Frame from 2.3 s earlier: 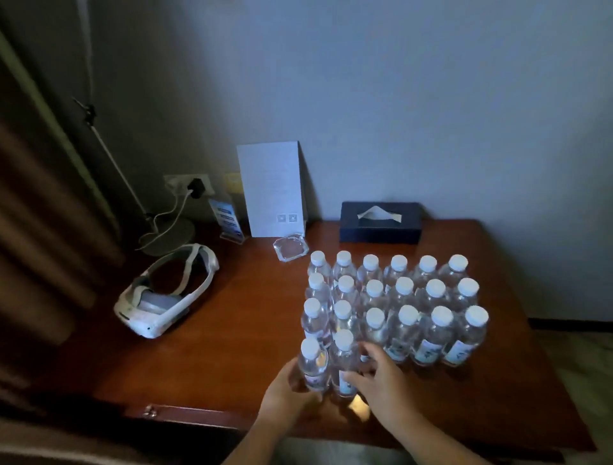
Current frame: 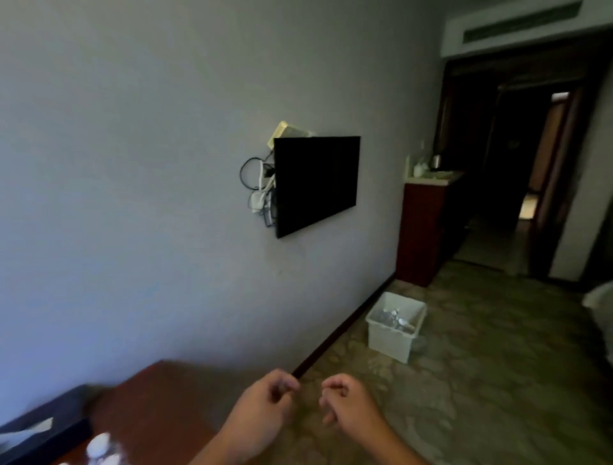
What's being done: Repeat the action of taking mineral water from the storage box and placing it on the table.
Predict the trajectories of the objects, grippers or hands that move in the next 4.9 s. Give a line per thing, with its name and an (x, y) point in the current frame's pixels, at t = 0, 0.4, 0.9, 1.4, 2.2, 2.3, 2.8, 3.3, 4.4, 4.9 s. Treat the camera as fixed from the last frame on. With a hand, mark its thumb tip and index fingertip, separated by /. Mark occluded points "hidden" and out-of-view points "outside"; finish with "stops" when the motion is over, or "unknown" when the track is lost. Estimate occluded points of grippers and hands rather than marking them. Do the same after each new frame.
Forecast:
clear water bottle with white cap: hidden hidden hidden hidden hidden hidden (408, 315) (412, 313) (408, 207) (425, 203)
clear water bottle with white cap: hidden hidden hidden hidden hidden hidden (417, 310) (421, 309) (407, 204) (417, 206)

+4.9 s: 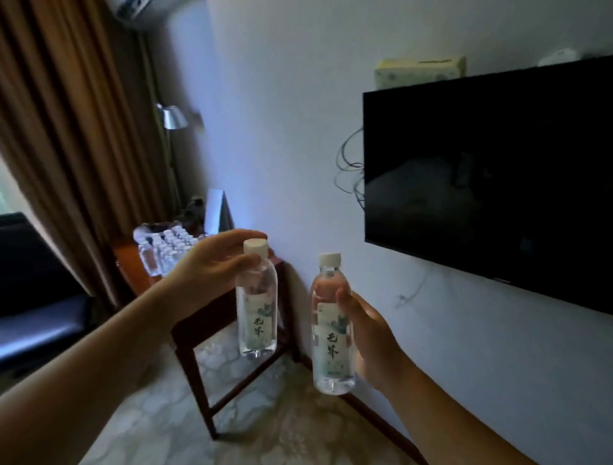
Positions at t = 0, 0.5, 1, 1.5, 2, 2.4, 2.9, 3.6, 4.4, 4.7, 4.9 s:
clear water bottle with white cap: (257, 301) (73, 299) (67, 274) (70, 261) (108, 256) (126, 257) (127, 258) (124, 257) hidden hidden hidden
clear water bottle with white cap: (332, 326) (177, 293) (122, 264) (114, 256) (125, 261) (136, 264) (138, 265) (138, 264) hidden hidden hidden
left hand: (267, 254)/(267, 239) (71, 257)/(78, 247) (65, 256)/(63, 244) (77, 249)/(82, 240) (112, 249)/(121, 242) (124, 252)/(138, 248) (128, 251)/(139, 249) (129, 253)/(140, 245) (136, 244)/(132, 242) (124, 264)/(119, 264) (127, 288)/(118, 288)
right hand: (337, 286)/(315, 289) (154, 282)/(169, 281) (110, 261)/(116, 253) (102, 250)/(126, 243) (118, 264)/(125, 250) (127, 268)/(142, 256) (133, 268)/(148, 260) (131, 266)/(149, 259) (129, 278)/(134, 277) (92, 320)/(94, 318) (77, 360)/(82, 359)

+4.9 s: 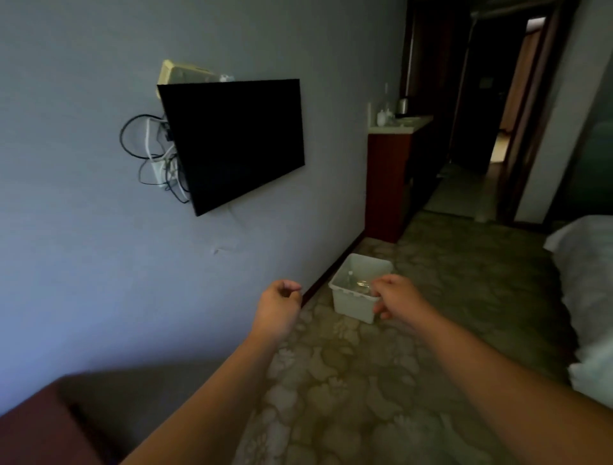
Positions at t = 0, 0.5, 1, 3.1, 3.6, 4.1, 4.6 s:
clear water bottle with white cap: hidden hidden hidden hidden (357, 264) (350, 190) (352, 154)
clear water bottle with white cap: hidden hidden hidden (364, 304) (365, 252) (360, 194) (346, 163)
left hand: (294, 293)/(300, 293) (342, 242)/(347, 241) (360, 216)/(359, 210) (365, 308)/(359, 305) (359, 264)/(354, 264) (340, 193)/(338, 195) (335, 154)/(328, 159)
right hand: (374, 286)/(371, 290) (401, 247)/(397, 248) (392, 217)/(388, 218) (363, 309)/(370, 307) (365, 252)/(363, 258) (360, 195)/(354, 205) (338, 165)/(336, 175)

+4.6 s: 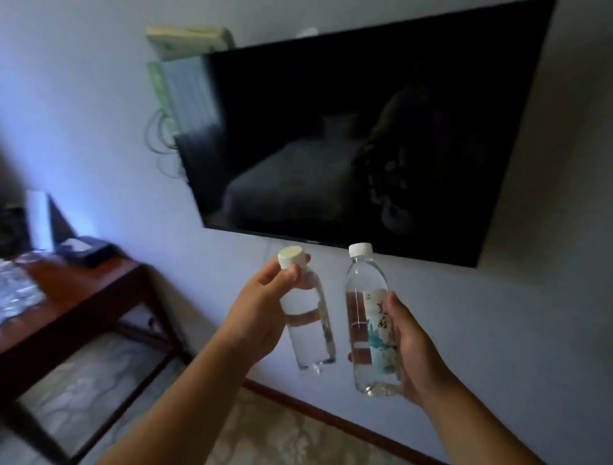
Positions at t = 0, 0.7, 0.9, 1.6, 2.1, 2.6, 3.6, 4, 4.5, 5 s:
clear water bottle with white cap: (307, 312) outside outside outside outside outside outside hidden hidden hidden
clear water bottle with white cap: (372, 322) outside outside outside outside outside outside hidden hidden hidden
left hand: (299, 265)/(310, 261) outside outside outside outside outside outside outside outside outside
right hand: (384, 302)/(351, 320) outside outside outside outside outside outside outside outside outside

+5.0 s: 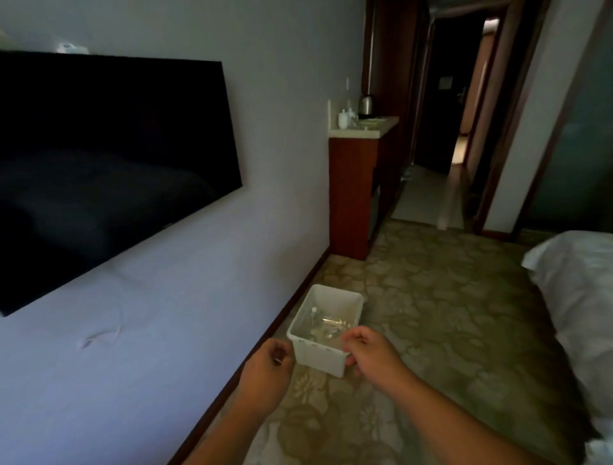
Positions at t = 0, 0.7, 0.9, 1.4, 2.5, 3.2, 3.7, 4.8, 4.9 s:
clear water bottle with white cap: hidden hidden hidden hidden (318, 331) (282, 226) (226, 236) hidden hidden
clear water bottle with white cap: hidden hidden hidden hidden (333, 317) (287, 211) (251, 191) hidden hidden
left hand: (287, 356)/(291, 353) (319, 234)/(322, 230) (320, 224)/(326, 223) (311, 271)/(315, 269) (322, 327)/(316, 326) (276, 217)/(266, 229) (198, 225)/(209, 206) unknown
right hand: (343, 339)/(339, 342) (359, 230)/(355, 230) (356, 230)/(353, 230) (347, 267)/(346, 270) (328, 317)/(328, 318) (276, 218)/(268, 229) (228, 187)/(216, 216) unknown

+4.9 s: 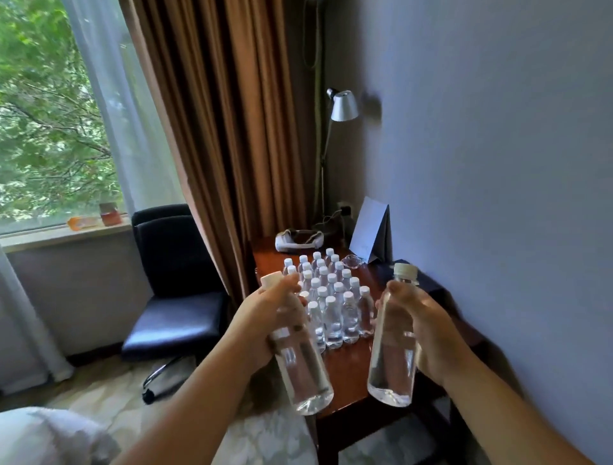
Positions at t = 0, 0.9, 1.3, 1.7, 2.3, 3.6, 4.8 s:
clear water bottle with white cap: (297, 345) (272, 210) (308, 196) (332, 216) (339, 248) (323, 228) hidden
clear water bottle with white cap: (395, 337) (298, 218) (333, 208) (337, 220) (336, 241) (329, 232) hidden
left hand: (304, 280)/(304, 293) (291, 191)/(292, 189) (323, 186)/(324, 181) (346, 220)/(349, 215) (346, 256)/(350, 253) (374, 238)/(374, 239) unknown
right hand: (386, 285)/(378, 292) (324, 206)/(324, 207) (346, 207)/(351, 202) (352, 231)/(356, 225) (345, 258)/(346, 254) (376, 251)/(376, 247) unknown

